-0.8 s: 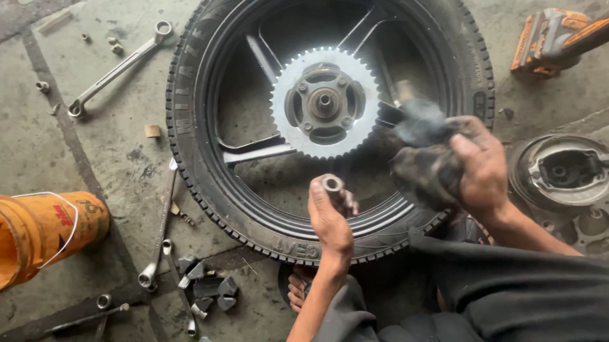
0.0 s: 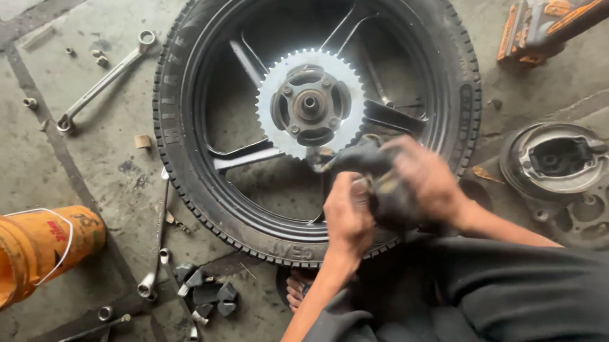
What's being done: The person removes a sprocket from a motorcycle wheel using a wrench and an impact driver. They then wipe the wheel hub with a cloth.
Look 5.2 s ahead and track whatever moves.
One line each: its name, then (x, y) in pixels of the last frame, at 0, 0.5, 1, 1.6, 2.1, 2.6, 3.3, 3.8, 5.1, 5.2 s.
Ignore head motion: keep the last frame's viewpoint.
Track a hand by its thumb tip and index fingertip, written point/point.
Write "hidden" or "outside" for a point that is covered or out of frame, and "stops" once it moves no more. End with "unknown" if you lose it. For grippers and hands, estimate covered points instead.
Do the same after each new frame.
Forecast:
dark cleaning rag: (381, 181) (397, 168) (395, 200) (369, 214) (367, 208) (369, 185) hidden hidden (390, 191) (400, 181)
silver sprocket with carrier hub: (310, 105) (310, 105) (310, 105) (310, 105) (310, 105) (311, 105) (365, 164) (364, 170) (299, 109) (304, 103)
cylindrical metal axle spacer: (360, 188) (375, 175) (342, 141) (305, 103) (311, 104) (328, 132) (354, 173) (352, 177) hidden hidden
left hand: (362, 181)/(367, 182) (375, 182)/(372, 169) (384, 201)/(378, 177) (305, 114)/(297, 85) (312, 116)/(302, 75) (315, 115)/(310, 105) (359, 184)/(350, 165) (352, 188)/(346, 167) (294, 126)/(290, 108) (301, 109)/(295, 91)
right hand: (390, 165)/(381, 161) (410, 131)/(398, 137) (384, 163)/(376, 166) (378, 208)/(381, 193) (381, 194)/(380, 173) (383, 151)/(378, 118) (410, 182)/(384, 152) (406, 187)/(386, 156) (425, 169)/(406, 153) (440, 159)/(420, 148)

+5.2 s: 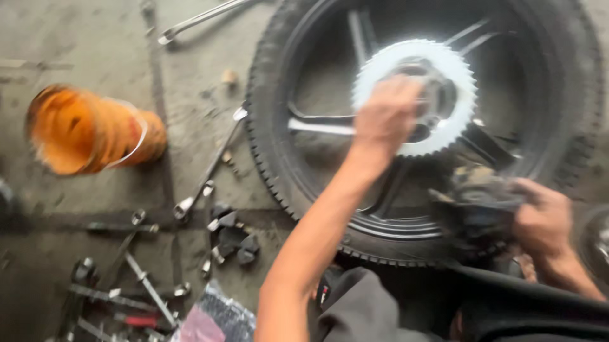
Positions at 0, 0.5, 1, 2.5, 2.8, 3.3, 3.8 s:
dark cleaning rag: (481, 211) (582, 221) outside stops
metal chain adjuster with threaded stud: (231, 163) (288, 166) (384, 170) (428, 206) (421, 207) (418, 190) (421, 189)
double-ended ring wrench: (495, 106) (495, 106) (495, 106) (495, 106) (495, 106) (520, 134) (550, 169)
left hand: (422, 99)/(426, 78) (239, 159)/(217, 168) (398, 199)/(401, 193) (426, 209)/(426, 208) (407, 203)/(410, 201) (404, 187)/(393, 170) (406, 194)/(396, 181)
right hand: (528, 207)/(506, 188) (557, 209)/(557, 187) (477, 218)/(454, 193) (444, 233)/(446, 252) (498, 171)/(490, 176) (482, 92)/(499, 84) (544, 199)/(540, 170)

